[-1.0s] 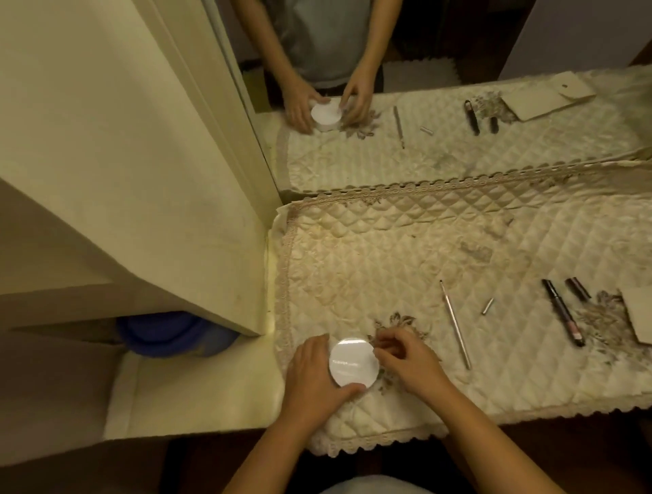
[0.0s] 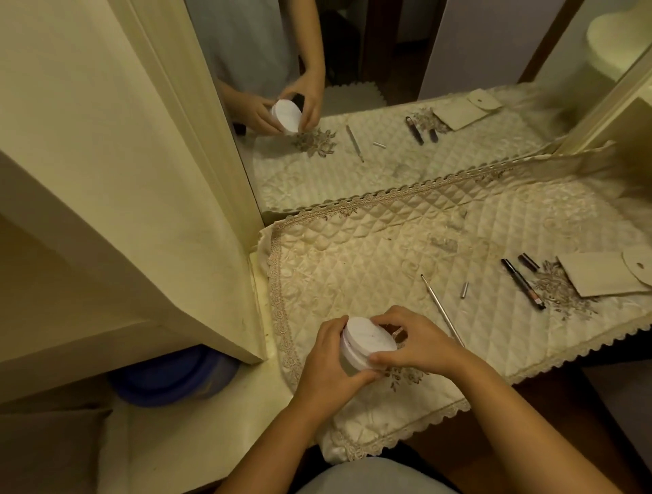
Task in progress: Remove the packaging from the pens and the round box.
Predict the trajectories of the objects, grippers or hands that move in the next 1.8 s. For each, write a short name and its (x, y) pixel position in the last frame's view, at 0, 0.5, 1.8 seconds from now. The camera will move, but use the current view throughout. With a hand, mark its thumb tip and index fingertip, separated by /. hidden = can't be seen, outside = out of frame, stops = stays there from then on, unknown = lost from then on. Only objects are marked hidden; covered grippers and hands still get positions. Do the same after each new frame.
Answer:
round white compact case: (367, 344) (367, 336) (360, 333)
left hand: (384, 372)/(351, 314) (384, 361)/(353, 310) (370, 361)/(339, 320)
right hand: (365, 358)/(365, 320) (364, 290)/(375, 309) (369, 289)/(374, 298)

